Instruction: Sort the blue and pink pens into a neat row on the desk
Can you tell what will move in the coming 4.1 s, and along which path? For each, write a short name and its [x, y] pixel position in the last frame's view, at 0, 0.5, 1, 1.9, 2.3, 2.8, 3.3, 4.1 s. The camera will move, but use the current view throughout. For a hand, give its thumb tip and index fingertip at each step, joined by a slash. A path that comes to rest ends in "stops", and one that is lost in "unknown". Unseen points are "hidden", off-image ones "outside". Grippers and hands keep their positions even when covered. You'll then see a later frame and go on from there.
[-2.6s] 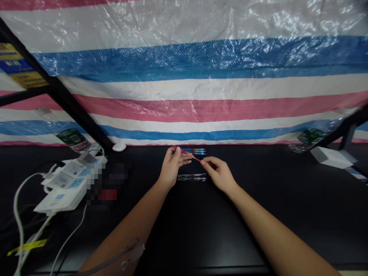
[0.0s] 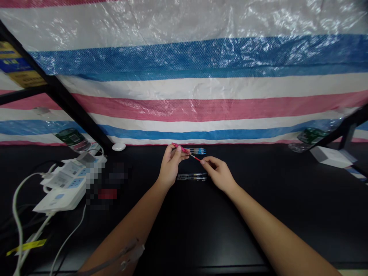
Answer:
pink pen: [189, 153] [188, 154] [189, 155] [192, 155] [194, 156] [195, 158] stops
left hand: [181, 148]/[181, 149] [177, 145]/[178, 150] [183, 148]/[182, 151] [188, 152]/[184, 152] [191, 154]/[187, 153] [198, 163]/[196, 160] [197, 163]/[194, 160] [196, 159]/[193, 158]
right hand: [202, 162]/[200, 164] [201, 162]/[200, 164] [201, 162]/[199, 164] [205, 160]/[206, 159] [204, 161]/[205, 159] [203, 162]/[199, 165] stops

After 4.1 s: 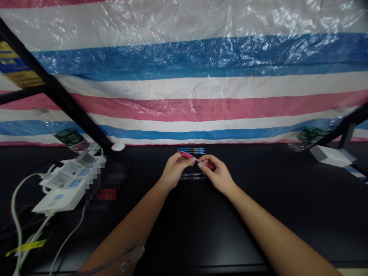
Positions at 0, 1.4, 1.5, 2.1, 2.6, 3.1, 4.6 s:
pink pen: [196, 159] [200, 161] [200, 161] [200, 155] [200, 155] [200, 155] [190, 172]
left hand: [195, 159]/[193, 157] [197, 160]/[198, 158] [197, 160]/[197, 157] [193, 157]/[193, 152] [194, 158]/[193, 152] [193, 157]/[193, 152] [178, 156]/[182, 150]
right hand: [200, 163]/[199, 162] [204, 161]/[212, 168] [205, 159]/[207, 165] [221, 148]/[210, 149] [220, 148]/[212, 150] [220, 148]/[212, 150] [192, 181]/[190, 169]

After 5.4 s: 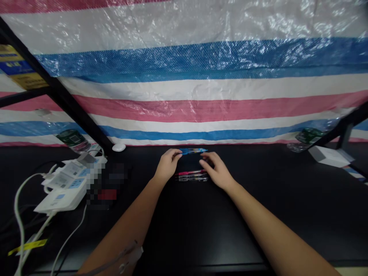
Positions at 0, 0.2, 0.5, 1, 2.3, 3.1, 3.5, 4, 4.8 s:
left hand: [181, 155]/[183, 153] [185, 155]/[186, 152] [184, 151]/[184, 149] [183, 149]/[183, 150] [189, 152]/[187, 153] [186, 149]/[184, 152] [195, 157]/[193, 155] [183, 149]/[181, 149] [196, 159]/[196, 156]
right hand: [202, 162]/[201, 155] [212, 152]/[207, 155] [209, 154]/[208, 165] [209, 155]/[202, 158] [200, 163]/[196, 163] [201, 162]/[197, 164] [202, 162]/[200, 160] [205, 160]/[206, 159] [200, 163]/[201, 164]

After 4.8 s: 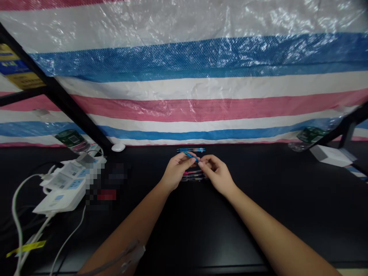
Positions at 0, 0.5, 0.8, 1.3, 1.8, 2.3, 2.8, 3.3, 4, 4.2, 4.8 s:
blue pen: [195, 157] [194, 158] [194, 158] [194, 159] [195, 159] [197, 154] [198, 155] [198, 155] [192, 160] [191, 160] [193, 169]
left hand: [195, 159]/[196, 156] [196, 160]/[196, 157] [196, 160]/[197, 157] [196, 160]/[196, 156] [195, 159]/[195, 156] [191, 156]/[190, 151] [192, 158]/[191, 152] [192, 158]/[191, 152] [190, 160]/[189, 158] [187, 159]/[186, 159] [191, 168]/[191, 166]
right hand: [200, 163]/[201, 164] [200, 164]/[203, 168] [199, 165]/[202, 167] [202, 160]/[199, 170] [202, 160]/[200, 169] [219, 149]/[205, 151] [219, 149]/[209, 152] [218, 150]/[213, 150] [204, 159]/[203, 162] [203, 162]/[200, 159] [201, 163]/[198, 166]

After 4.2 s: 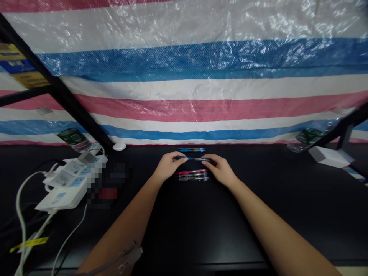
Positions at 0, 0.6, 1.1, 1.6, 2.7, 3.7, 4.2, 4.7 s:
blue pen: [193, 159] [194, 167] stops
blue pen: [191, 150] [191, 150] [192, 151] [192, 152] [197, 156] [199, 155] [195, 155] [194, 157]
left hand: [187, 159]/[187, 158] [191, 167]/[191, 166] [198, 182]/[199, 171] [199, 183]/[200, 170] [186, 152]/[188, 151] [184, 150]/[187, 151] [189, 154]/[190, 151] [194, 158]/[192, 155]
right hand: [203, 162]/[201, 159] [201, 163]/[198, 166] [207, 152]/[204, 151] [201, 151]/[200, 152] [209, 154]/[207, 164] [205, 160]/[206, 154] [204, 159]/[202, 156] [200, 165]/[199, 161]

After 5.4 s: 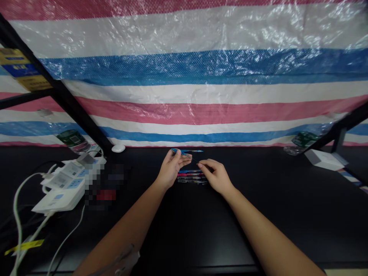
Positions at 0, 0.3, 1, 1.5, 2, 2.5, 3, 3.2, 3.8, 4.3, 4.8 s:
left hand: [181, 150]/[181, 155] [183, 151]/[181, 154] [190, 157]/[187, 156] [183, 152]/[182, 154] [186, 154]/[184, 154] [193, 160]/[192, 158] stops
right hand: [200, 165]/[196, 165] [200, 165]/[196, 165] [200, 165]/[200, 162] [202, 164]/[202, 162] [200, 165]/[200, 162] [200, 164]/[198, 162] [201, 164]/[197, 168] [197, 167]/[199, 166] [198, 165]/[200, 171] [199, 163]/[198, 171] [200, 162]/[201, 171]

